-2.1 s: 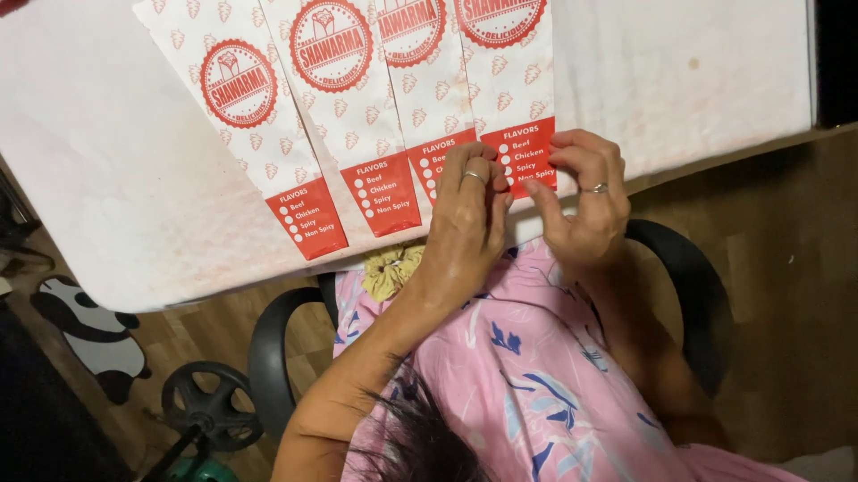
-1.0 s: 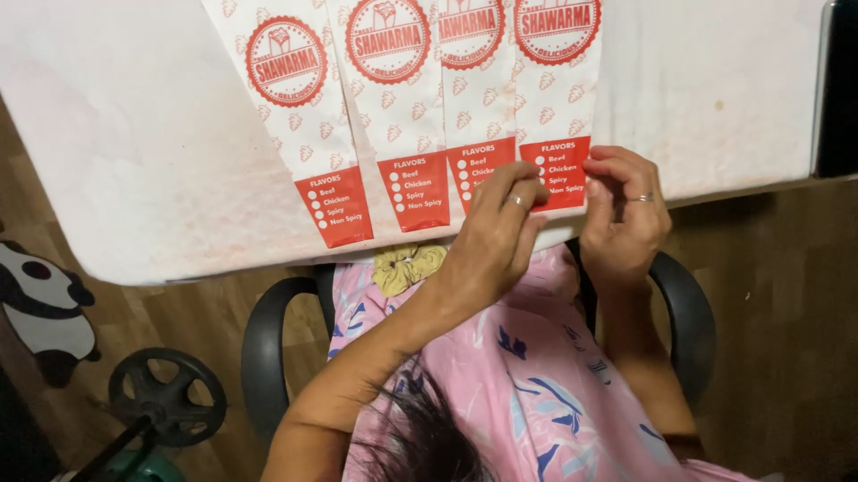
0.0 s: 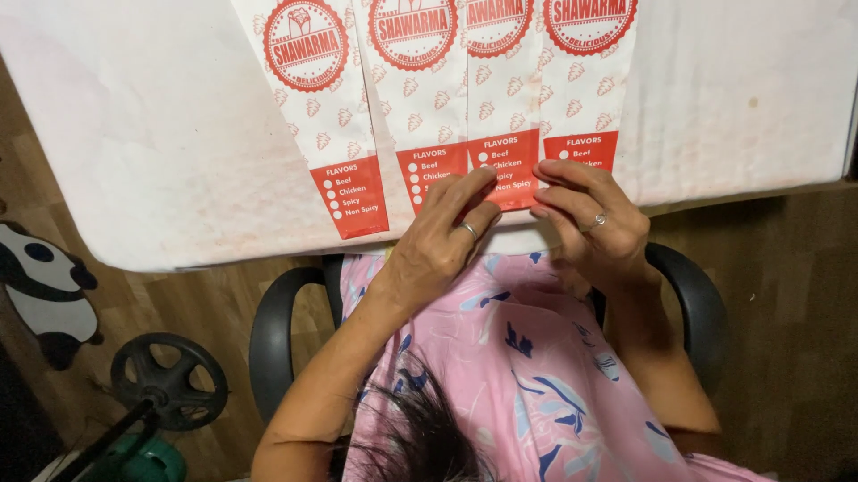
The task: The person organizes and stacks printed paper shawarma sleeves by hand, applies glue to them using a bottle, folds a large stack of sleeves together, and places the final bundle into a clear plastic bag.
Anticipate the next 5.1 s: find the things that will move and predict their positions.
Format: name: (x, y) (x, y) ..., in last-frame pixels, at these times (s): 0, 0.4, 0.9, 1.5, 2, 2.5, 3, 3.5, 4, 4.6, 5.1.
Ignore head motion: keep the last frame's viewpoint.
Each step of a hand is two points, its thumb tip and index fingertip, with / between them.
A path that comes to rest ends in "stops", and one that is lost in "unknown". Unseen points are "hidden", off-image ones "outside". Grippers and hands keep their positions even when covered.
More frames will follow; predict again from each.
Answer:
printed paper shawarma sleeve: (421, 83) (421, 83) (421, 83) (421, 83) (421, 83) (421, 83) (420, 96) (418, 97) (422, 108) (418, 103) (415, 102)
printed paper shawarma sleeve: (503, 78) (505, 85) (507, 92) (506, 93) (505, 93) (501, 95) (496, 89) stops
left hand: (500, 215)/(497, 205) (498, 216)/(491, 210) (500, 208)/(489, 219) (485, 206)/(485, 201) (494, 211)/(488, 203) (447, 234)/(441, 225) (418, 226)/(413, 211) (421, 226)/(418, 214) (415, 222)/(411, 222) (417, 208)/(407, 221) (413, 212)/(407, 206)
right hand: (533, 200)/(536, 191) (528, 210)/(531, 211) (523, 200)/(541, 209) (538, 189)/(539, 179) (523, 194)/(535, 179) (514, 191)/(523, 183) (442, 217)/(443, 198) (445, 214)/(448, 208) (441, 219)/(453, 222) (431, 199)/(438, 197) (434, 202)/(440, 197)

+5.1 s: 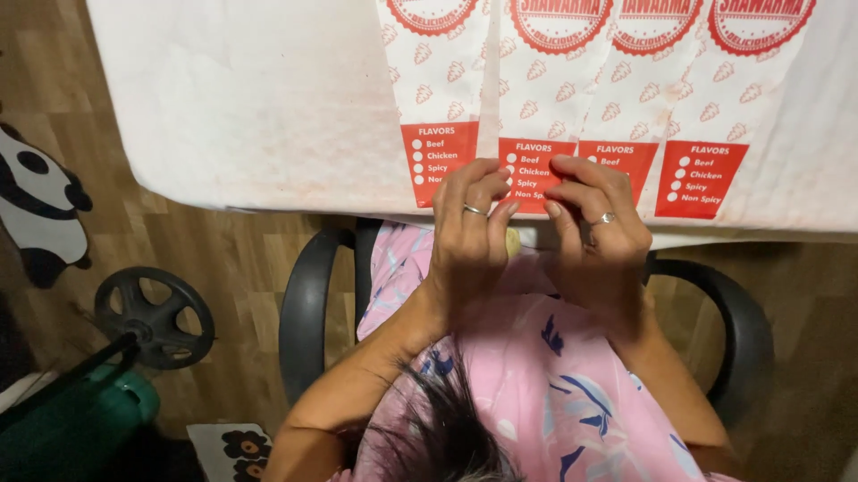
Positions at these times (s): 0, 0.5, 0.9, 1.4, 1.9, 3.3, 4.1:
left hand: (518, 201)/(506, 192) (508, 196)/(509, 193) (513, 201)/(511, 193) (504, 205)/(514, 197) (414, 216)/(403, 188) (410, 217)/(416, 198) (417, 210)/(409, 210)
right hand: (546, 195)/(550, 191) (546, 196)/(546, 184) (542, 197)/(545, 183) (548, 188)/(546, 182) (453, 209)/(459, 181) (444, 204)/(451, 197) (449, 206)/(460, 212)

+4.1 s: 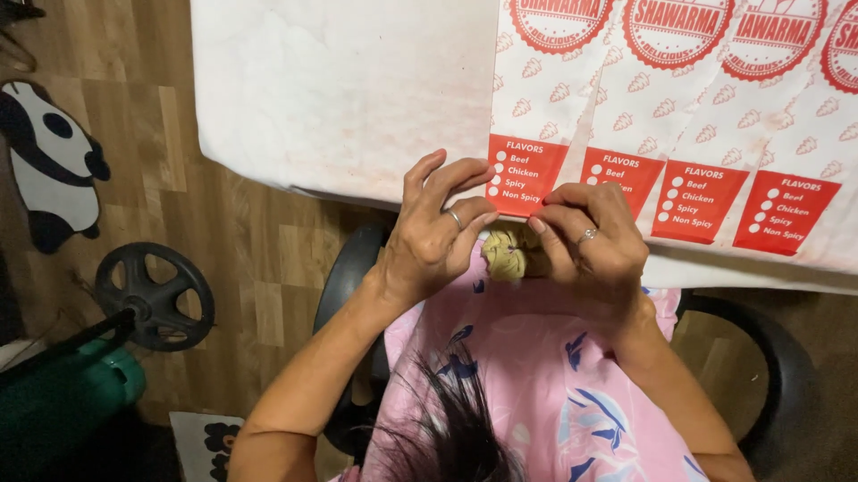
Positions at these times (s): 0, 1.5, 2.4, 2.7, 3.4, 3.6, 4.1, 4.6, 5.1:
printed paper shawarma sleeve: (544, 78) (550, 71) (553, 57) stops
left hand: (500, 210)/(489, 210) (501, 192)/(492, 174) (485, 206)/(489, 201) (481, 225)/(479, 211) (459, 213)/(466, 202) (450, 219)/(464, 202) (376, 197)/(392, 196) (410, 199)/(410, 174) (401, 184)/(394, 184)
right hand: (534, 210)/(542, 217) (518, 205)/(539, 197) (652, 229)/(661, 213) (604, 264)/(614, 259) (513, 243)/(511, 231) (497, 245)/(490, 226) (489, 230)/(480, 204) (438, 204)/(432, 188) (457, 198)/(460, 189)

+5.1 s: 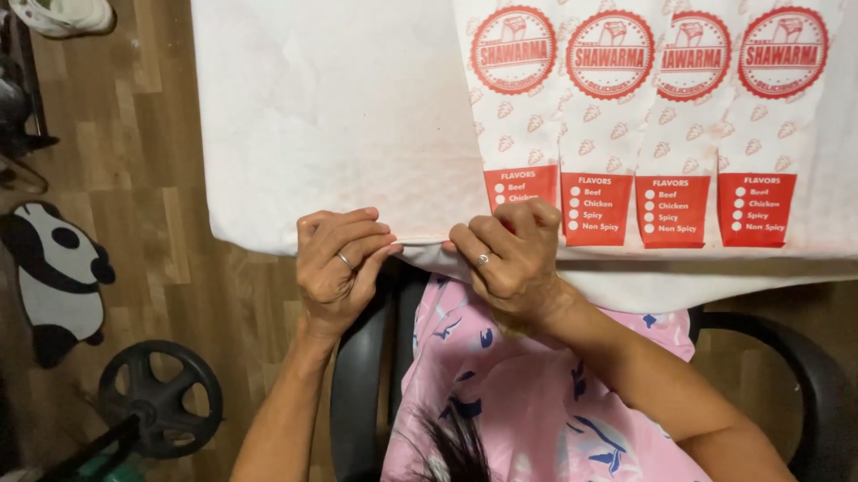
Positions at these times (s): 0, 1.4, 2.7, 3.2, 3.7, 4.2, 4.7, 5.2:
printed paper shawarma sleeve: (603, 107) (612, 114) (673, 34) (666, 55) (662, 115) (681, 126) (677, 136) (670, 145)
left hand: (399, 238)/(393, 239) (547, 144)/(503, 86) (645, 37)/(662, 26) (687, 41)/(650, 19) (583, 76)/outside (625, 95)/(607, 22) (634, 105)/(604, 31) (635, 106)/(607, 38)
right hand: (452, 242)/(453, 235) (715, 160)/(818, 114) (807, 95)/(805, 70) (751, 189)/(850, 109) (813, 154)/outside (851, 197)/outside outside (855, 164)/outside

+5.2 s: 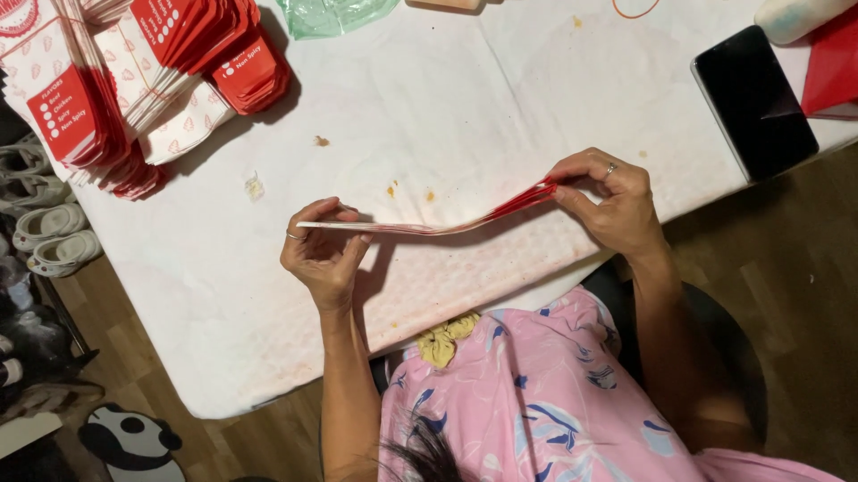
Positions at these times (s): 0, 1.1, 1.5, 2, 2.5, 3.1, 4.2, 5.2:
printed paper shawarma sleeve: (432, 226) (433, 216) (435, 215) (436, 213) (434, 210) (439, 222) (438, 212) (422, 314)
left hand: (378, 228)/(335, 202) (373, 224)/(339, 208) (376, 226)/(338, 208) (374, 223)/(337, 210) (376, 226)/(339, 216) (380, 234)/(325, 209) (381, 228)/(336, 209) (548, 337)/(534, 330)
right hand: (549, 188)/(547, 175) (531, 215)/(542, 173) (557, 175)/(557, 170) (558, 203)/(560, 191) (532, 274)/(556, 134) (533, 198)/(541, 160) (544, 193)/(544, 174) (541, 312)/(559, 289)

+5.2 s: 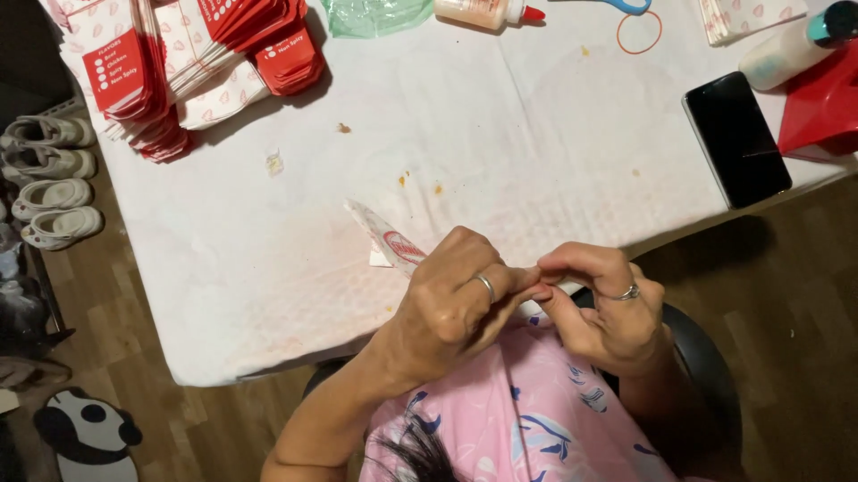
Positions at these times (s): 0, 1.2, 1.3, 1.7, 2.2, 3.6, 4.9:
printed paper shawarma sleeve: (426, 265) (496, 252) (494, 245) (502, 219) outside outside hidden
thick stack of shawarma sleeves: hidden outside outside outside hidden outside (410, 177)
left hand: (540, 284)/(527, 277) (541, 239)/(513, 194) (547, 232)/(542, 216) (524, 171)/(532, 164) outside outside (391, 242)/(318, 174)
right hand: (533, 282)/(551, 258) (554, 217)/(559, 222) (541, 224)/(538, 226) (527, 209)/(531, 147) outside outside (443, 231)/(416, 145)

